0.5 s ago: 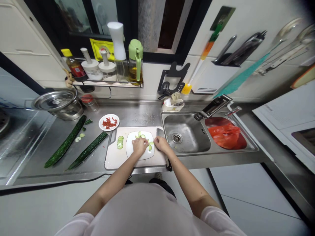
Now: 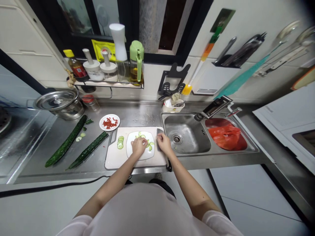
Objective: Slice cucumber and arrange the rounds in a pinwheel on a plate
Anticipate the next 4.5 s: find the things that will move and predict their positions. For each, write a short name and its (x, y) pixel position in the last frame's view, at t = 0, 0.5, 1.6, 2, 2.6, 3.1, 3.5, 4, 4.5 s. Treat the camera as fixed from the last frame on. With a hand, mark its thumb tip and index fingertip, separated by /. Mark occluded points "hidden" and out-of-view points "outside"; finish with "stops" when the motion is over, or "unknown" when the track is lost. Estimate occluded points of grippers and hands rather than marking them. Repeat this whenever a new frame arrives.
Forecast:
thin round cucumber slice: (120, 146) hidden (120, 145) (120, 144) (133, 143) (135, 142) (134, 143) (133, 141) (136, 142)
left hand: (147, 142)/(147, 143) (122, 144)/(122, 145) (121, 146)/(117, 146) (119, 145)/(118, 144) (132, 142)/(129, 138) (130, 140)/(130, 140) (133, 141)/(132, 138) (134, 143)/(131, 136) (136, 144)/(134, 137)
right hand: (158, 137)/(157, 136) (157, 135)/(156, 133) (159, 138)/(158, 136) (157, 139)/(157, 137) (136, 140)/(134, 140) (138, 139)/(137, 140) (137, 142)/(135, 144) (136, 144)/(136, 146) (139, 145)/(138, 148)

